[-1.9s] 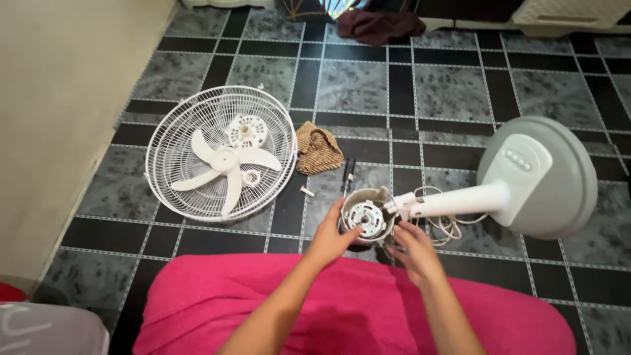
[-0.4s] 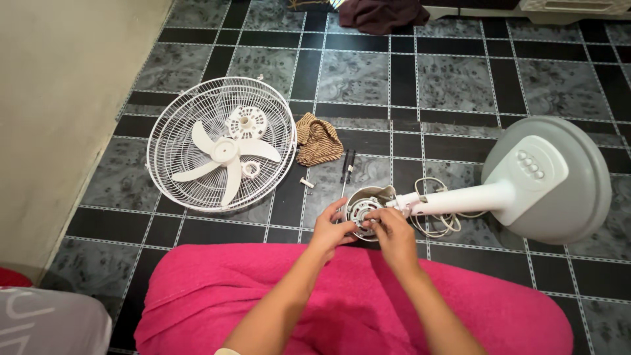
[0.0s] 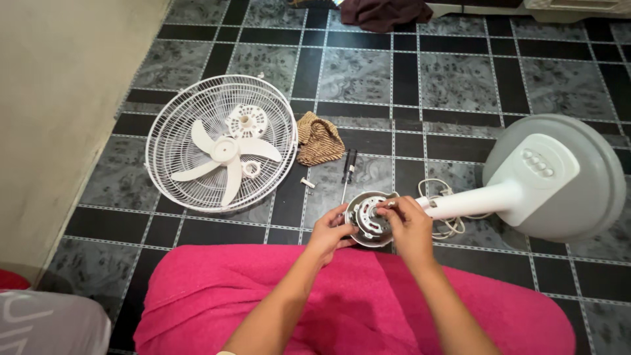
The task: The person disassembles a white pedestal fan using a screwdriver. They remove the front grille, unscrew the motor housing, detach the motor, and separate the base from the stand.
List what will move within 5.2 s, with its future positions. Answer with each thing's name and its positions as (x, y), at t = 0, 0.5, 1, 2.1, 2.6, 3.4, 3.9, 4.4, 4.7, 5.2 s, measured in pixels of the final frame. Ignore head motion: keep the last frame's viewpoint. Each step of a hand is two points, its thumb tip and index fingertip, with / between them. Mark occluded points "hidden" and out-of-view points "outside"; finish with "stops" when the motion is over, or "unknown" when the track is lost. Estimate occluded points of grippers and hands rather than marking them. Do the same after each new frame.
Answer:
white fan stand with base and motor: (488, 199) (502, 203) (518, 220) (534, 214) (541, 216) (546, 216) (553, 214) (522, 207) (431, 181) (411, 181)
white plastic motor housing cover: (370, 221) (369, 218) (363, 208) (324, 191) (312, 193) (302, 203) stops
left hand: (355, 229)/(347, 205) (355, 223)/(348, 205) (350, 217)/(339, 200) (312, 204)/(307, 192) (302, 205)/(297, 192) (392, 169)/(409, 172) (415, 177)/(425, 176) (408, 143)/(407, 149) (408, 101)/(391, 103) (433, 127)/(415, 115)
right hand: (385, 211)/(382, 208) (404, 197)/(403, 195) (420, 188)/(419, 186) (477, 159)/(475, 161) (482, 154)/(479, 158) (489, 158)/(485, 160) (477, 223)/(490, 171) (449, 202)/(461, 175) (412, 168)/(429, 138) (433, 174)/(432, 143)

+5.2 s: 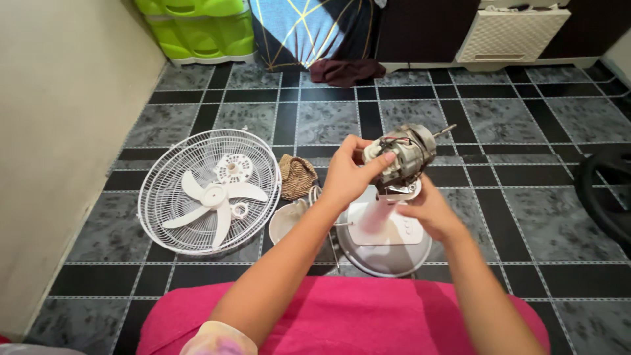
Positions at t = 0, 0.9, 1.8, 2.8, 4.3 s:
white fan stand with base and motor: (385, 205) (383, 208) (391, 213) (395, 220) (376, 198)
left hand: (391, 156)/(377, 149) (372, 192)/(373, 145) (389, 183)/(391, 172) (422, 176)/(401, 137) (372, 112)/(380, 92)
right hand: (401, 196)/(397, 171) (429, 128)/(400, 133) (437, 131)/(410, 138) (425, 172)/(417, 155) (360, 159)/(389, 139)

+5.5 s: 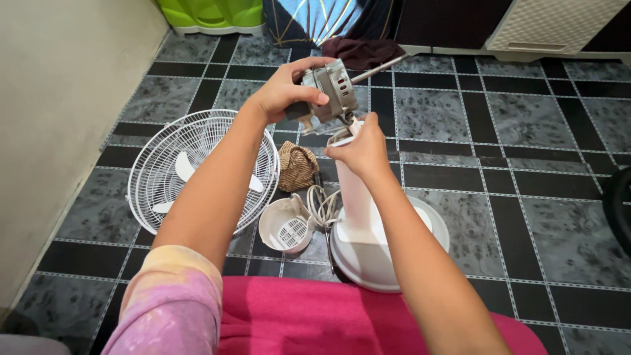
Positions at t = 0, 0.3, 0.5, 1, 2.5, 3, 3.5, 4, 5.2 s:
white fan stand with base and motor: (356, 192) (355, 194) (356, 196) (365, 204) (454, 218) (456, 223) (458, 226) (450, 229) (376, 194)
left hand: (321, 103)/(334, 65) (319, 112)/(338, 64) (322, 119)/(345, 67) (353, 136)/(349, 86) (297, 182)/(294, 141) (301, 183)/(295, 143) (299, 192)/(293, 147) (301, 191)/(297, 146) (402, 160)/(438, 95)
right hand: (327, 153)/(360, 125) (326, 155)/(358, 123) (327, 160)/(356, 128) (335, 170)/(362, 137) (341, 205)/(352, 170) (342, 207)/(353, 173) (340, 214)/(352, 180) (340, 213)/(351, 177) (375, 174)/(396, 142)

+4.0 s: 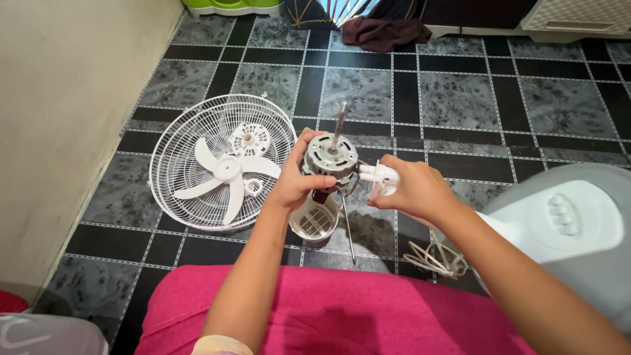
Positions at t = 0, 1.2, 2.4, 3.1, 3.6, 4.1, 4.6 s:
white fan stand with base and motor: (493, 225) (410, 186) (429, 202) (443, 160) (419, 194) (416, 203) (426, 200)
left hand: (332, 183)/(326, 135) (443, 151)/(489, 80) (470, 153)/(406, 98) (469, 152)/(419, 126) (446, 160)/(448, 143) (455, 150)/(450, 139) (450, 186)/(426, 141)
right hand: (372, 206)/(383, 168) (408, 165)/(431, 131) (469, 139)/(444, 128) (514, 125)/(462, 107) (502, 162)/(470, 137) (478, 151)/(463, 136) (494, 156)/(468, 138)

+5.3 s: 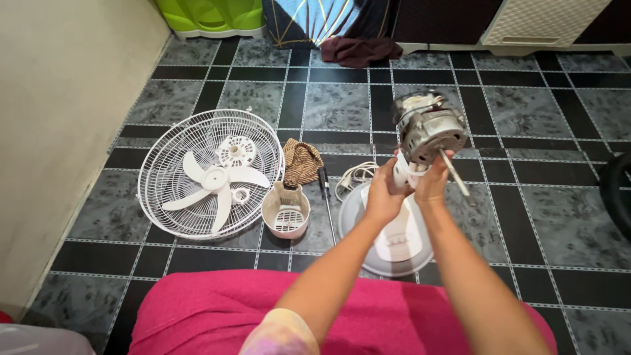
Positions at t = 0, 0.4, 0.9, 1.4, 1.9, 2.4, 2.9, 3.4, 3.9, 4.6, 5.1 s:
white fan stand with base and motor: (404, 187) (407, 173) (400, 181) (397, 181) (402, 181) (399, 177) (400, 176) (402, 175) (401, 174) (400, 173) (408, 179)
long black-handled screwdriver: (327, 202) (327, 202) (327, 202) (324, 198) (337, 208) (335, 203) (346, 225) (345, 235) (344, 237) hidden hidden
left hand: (412, 190)/(394, 159) (427, 176)/(395, 158) (361, 192)/(354, 175) (332, 202)/(326, 194) (329, 206)/(323, 199) (330, 196)/(333, 191) (328, 209)/(325, 204) (337, 230)/(332, 217) (327, 230)/(317, 222) (343, 240)/(333, 227) (339, 241)/(329, 223)
right hand: (450, 158)/(421, 138) (471, 137)/(426, 122) (479, 139)/(418, 120) (476, 144)/(421, 121) (482, 143)/(430, 118) (479, 141)/(421, 122) (475, 138)/(419, 122) (476, 133)/(426, 120) (442, 158)/(439, 146) (422, 166)/(431, 155) (430, 163)/(440, 157)

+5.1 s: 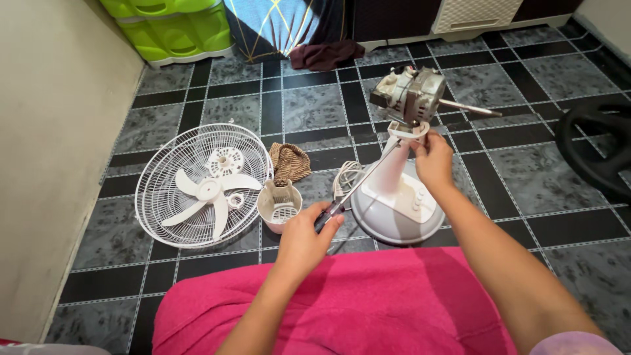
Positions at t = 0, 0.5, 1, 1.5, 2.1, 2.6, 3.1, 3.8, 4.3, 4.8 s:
white fan stand with base and motor: (395, 160) (398, 162) (399, 161) (396, 162) (395, 161) (394, 161) (391, 155) (379, 171) stops
long black-handled screwdriver: (353, 189) (364, 190) (370, 189) (370, 187) (362, 188) (344, 185) (327, 175) (340, 158) (348, 133) (336, 125)
left hand: (342, 217)/(330, 204) (346, 224)/(337, 203) (354, 222)/(347, 200) (353, 223)/(345, 199) (348, 221)/(340, 198) (335, 214)/(325, 196) (323, 203)/(312, 191) (337, 194)/(325, 184) (345, 174)/(335, 161) (343, 162)/(331, 154)
right hand: (413, 142)/(421, 136) (412, 140)/(417, 131) (415, 140)/(418, 133) (411, 142)/(415, 134) (408, 140)/(414, 133) (383, 149)/(406, 126) (389, 126)/(398, 121) (388, 146)/(384, 153) (393, 147)/(379, 160) (391, 150)/(379, 162)

